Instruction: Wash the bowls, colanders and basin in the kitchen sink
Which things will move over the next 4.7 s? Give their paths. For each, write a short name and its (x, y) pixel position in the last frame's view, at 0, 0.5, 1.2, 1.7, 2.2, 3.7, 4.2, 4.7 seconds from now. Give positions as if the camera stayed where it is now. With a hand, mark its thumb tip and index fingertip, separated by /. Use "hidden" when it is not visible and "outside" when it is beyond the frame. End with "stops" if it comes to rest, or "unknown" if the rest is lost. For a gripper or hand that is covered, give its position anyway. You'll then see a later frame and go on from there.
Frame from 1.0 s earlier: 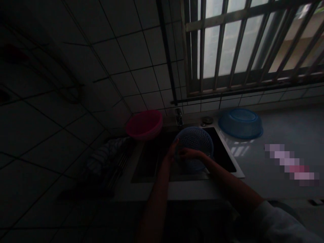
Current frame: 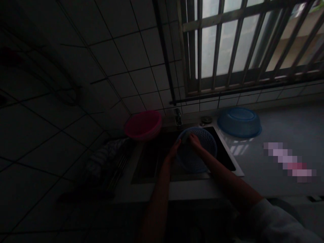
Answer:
small green dish sponge: (186, 138) (180, 145) (179, 144) (178, 153) (177, 153) (178, 147) (191, 135) (183, 138)
right hand: (187, 133)/(183, 137) (180, 145)/(179, 147) (179, 145)/(178, 145) (178, 154)/(178, 153) (177, 157)/(177, 156) (181, 140)/(180, 142) (188, 133)/(187, 134) (184, 136)/(182, 139)

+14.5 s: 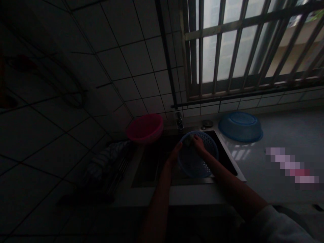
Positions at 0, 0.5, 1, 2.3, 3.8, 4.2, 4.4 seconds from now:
blue perforated plastic colander: (198, 154) (197, 154) (196, 154) (196, 155) (193, 147) (199, 151) (196, 152)
small green dish sponge: (188, 141) (187, 143) (181, 148) (186, 142) hidden (191, 139) (191, 139)
right hand: (189, 137)/(188, 139) (187, 141)/(186, 142) (180, 148)/(179, 149) (187, 139)/(186, 141) (181, 154)/(179, 154) (191, 136)/(188, 136) unknown

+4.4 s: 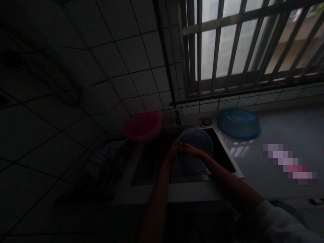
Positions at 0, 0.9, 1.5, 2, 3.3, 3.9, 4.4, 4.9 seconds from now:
blue perforated plastic colander: (195, 150) (202, 148) (198, 147) (192, 147) (200, 150) (196, 146) stops
small green dish sponge: (190, 137) (190, 137) (186, 140) (180, 145) (188, 139) (184, 142) stops

